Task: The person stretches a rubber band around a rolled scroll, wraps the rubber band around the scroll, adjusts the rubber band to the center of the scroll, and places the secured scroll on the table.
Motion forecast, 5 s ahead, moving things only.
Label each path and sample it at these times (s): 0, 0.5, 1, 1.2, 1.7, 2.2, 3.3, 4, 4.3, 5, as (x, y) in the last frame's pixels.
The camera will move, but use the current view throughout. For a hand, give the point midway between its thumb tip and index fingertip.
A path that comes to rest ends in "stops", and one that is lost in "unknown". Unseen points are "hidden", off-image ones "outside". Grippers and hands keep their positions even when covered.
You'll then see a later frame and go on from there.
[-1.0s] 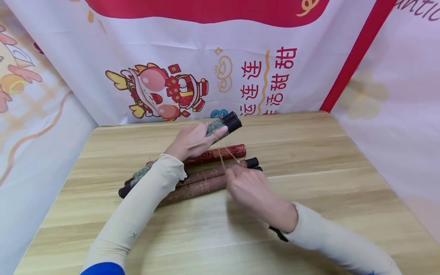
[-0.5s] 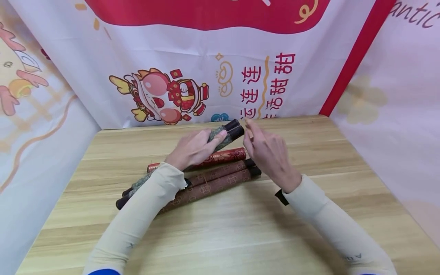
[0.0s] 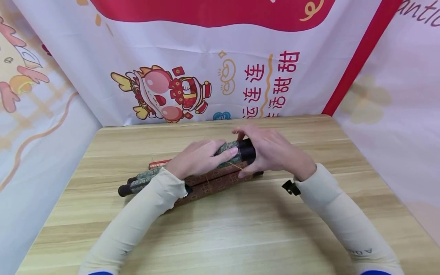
green patterned rolled scroll: (190, 168) (191, 170) (191, 165) (193, 166) (194, 165) (197, 165) (196, 166) (199, 163) (199, 164) (205, 161)
yellow rubber band: (234, 163) (229, 157) (225, 152) (228, 153) (226, 155) (224, 156) hidden hidden hidden hidden
left hand: (228, 152) (228, 159) (228, 159) (229, 159) (238, 147) (227, 158) (240, 152) (221, 155) (240, 154) (200, 165)
right hand: (232, 153) (236, 158) (236, 138) (238, 136) (239, 136) (239, 135) (238, 134) (242, 133) (243, 134) (248, 130)

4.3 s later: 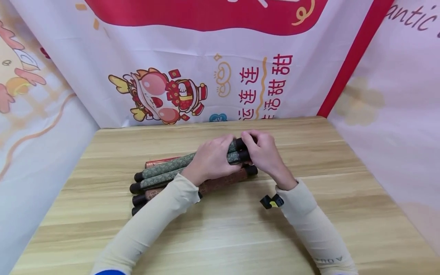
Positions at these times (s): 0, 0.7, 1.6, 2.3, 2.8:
green patterned rolled scroll: (194, 164) (200, 161) (206, 158) (196, 139) (192, 138)
yellow rubber band: hidden hidden (200, 160) (192, 141) (193, 138)
left hand: (234, 154) (196, 165) (199, 162) (190, 142) (189, 139)
right hand: (237, 135) (242, 131) (258, 124) (255, 133) (246, 148)

